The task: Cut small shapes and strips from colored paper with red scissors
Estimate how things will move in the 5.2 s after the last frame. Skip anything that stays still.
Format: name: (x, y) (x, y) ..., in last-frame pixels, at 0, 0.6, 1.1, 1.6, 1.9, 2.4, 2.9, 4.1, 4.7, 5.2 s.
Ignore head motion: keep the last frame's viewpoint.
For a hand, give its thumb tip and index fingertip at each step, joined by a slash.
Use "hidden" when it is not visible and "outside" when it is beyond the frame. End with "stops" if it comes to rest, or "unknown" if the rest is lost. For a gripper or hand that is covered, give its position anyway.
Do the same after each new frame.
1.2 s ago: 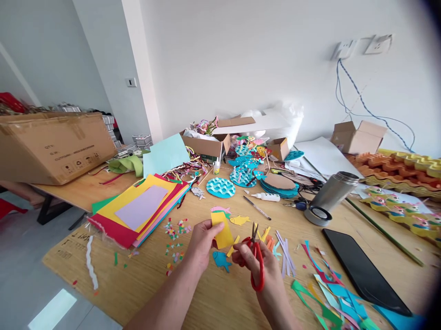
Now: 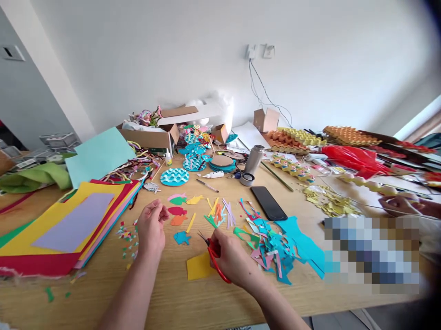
red-handled scissors: (214, 256) (275, 235) (260, 222) (272, 215) (295, 252) (307, 255) (320, 245) (271, 253) (223, 307) (212, 259)
small yellow paper piece: (200, 267) (206, 270) (206, 270) (206, 270) (206, 270) (206, 270) (206, 270) (206, 270) (209, 288) (195, 247)
large turquoise paper offcut: (305, 244) (305, 244) (298, 223) (304, 248) (292, 226) (298, 227) (292, 238) stops
left hand: (165, 204)/(160, 202) (177, 208)/(173, 203) (179, 209)/(176, 204) (180, 210)/(176, 205) (183, 211)/(179, 206) (183, 211)/(179, 207) (183, 212)/(180, 207) (176, 207)/(173, 204) (173, 206)/(171, 203) (176, 205)/(177, 206)
right hand: (217, 254)/(215, 251) (267, 227)/(266, 224) (256, 219)/(258, 218) (267, 217)/(266, 215) (286, 244)/(288, 243) (291, 248)/(299, 248) (307, 240)/(314, 240) (265, 241)/(263, 235) (228, 309)/(218, 305) unknown

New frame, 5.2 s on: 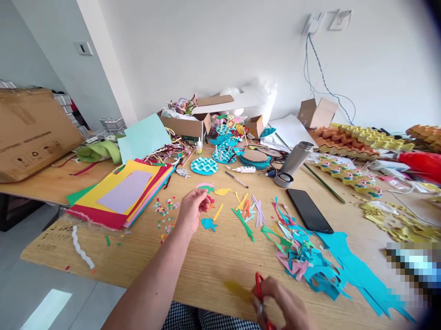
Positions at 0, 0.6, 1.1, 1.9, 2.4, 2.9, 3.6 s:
red-handled scissors: (241, 251) (235, 205) (246, 201) (266, 191) (245, 199) (247, 209) (266, 202)
small yellow paper piece: (223, 235) (213, 197) (217, 192) (240, 190) (220, 193) (221, 206) (197, 190)
left hand: (209, 192)/(208, 193) (216, 194)/(216, 200) (217, 196)/(216, 204) (207, 187)/(210, 188) (216, 197)/(215, 198) (216, 198)/(215, 200) (201, 187)/(201, 187)

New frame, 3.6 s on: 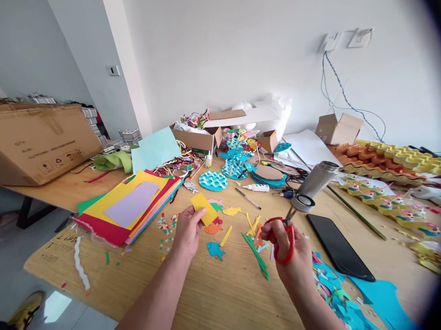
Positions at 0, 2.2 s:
small yellow paper piece: (204, 208) (224, 301)
left hand: (208, 208)/(208, 207) (135, 216)/(131, 209)

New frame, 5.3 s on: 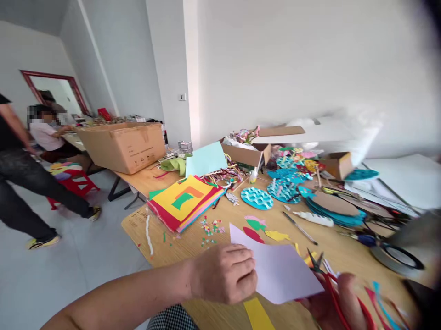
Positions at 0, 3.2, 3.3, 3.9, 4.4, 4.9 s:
red-handled scissors: hidden (372, 296) (375, 297) (357, 294) (328, 296) (317, 290)
lavender paper sheet: (276, 270) (297, 240) (299, 239) (277, 225) (272, 216) (269, 215)
left hand: (251, 279)/(257, 284) (250, 214)/(258, 203) (240, 213)/(268, 209) (273, 229)/(264, 216) (263, 221)/(265, 211) (258, 218)/(266, 211)

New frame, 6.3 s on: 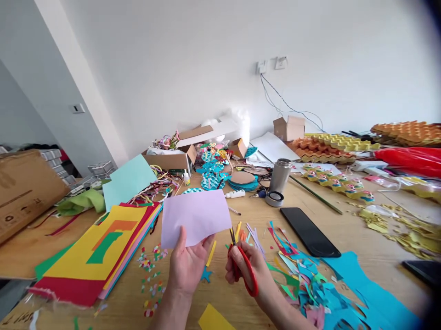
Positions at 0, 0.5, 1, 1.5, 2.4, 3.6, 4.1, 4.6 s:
red-handled scissors: (242, 263) (244, 261) (245, 260) (245, 260) (245, 259) (246, 257) (249, 256) (250, 255)
lavender paper sheet: (196, 217) (201, 219) (202, 219) (203, 219) (205, 220) (206, 222) (207, 224) (209, 224)
left hand: (186, 227)/(188, 211) (189, 229)/(193, 213) (191, 229)/(193, 212) (190, 230)/(193, 213) (191, 230)/(198, 217) (196, 231)/(200, 216) (197, 232)/(202, 219) (196, 232)/(203, 219)
right hand: (229, 245)/(232, 259) (232, 241)/(233, 254) (232, 241)/(234, 255) (231, 241)/(235, 254) (229, 241)/(237, 254) (232, 239)/(239, 251) (238, 236)/(239, 250) (240, 235)/(241, 250)

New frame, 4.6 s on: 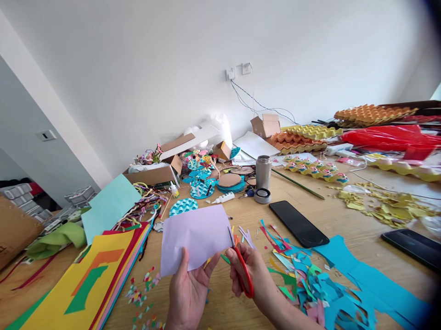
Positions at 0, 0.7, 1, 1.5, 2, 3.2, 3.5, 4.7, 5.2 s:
red-handled scissors: (241, 264) (243, 263) (244, 262) (243, 263) (244, 261) (246, 257) stops
left hand: (185, 249)/(189, 235) (187, 250)/(191, 233) (189, 249)/(192, 233) (187, 248)/(191, 234) (188, 248)/(187, 231) (193, 250)/(196, 234) (193, 250)/(196, 233) (195, 250)/(200, 236) (194, 250)/(200, 237)
right hand: (227, 245)/(233, 259) (228, 243)/(234, 257) (228, 242)/(234, 258) (225, 242)/(233, 260) (225, 241)/(232, 261) (230, 236)/(235, 256) (231, 235)/(235, 253) (228, 241)/(239, 254) (231, 235)/(238, 256)

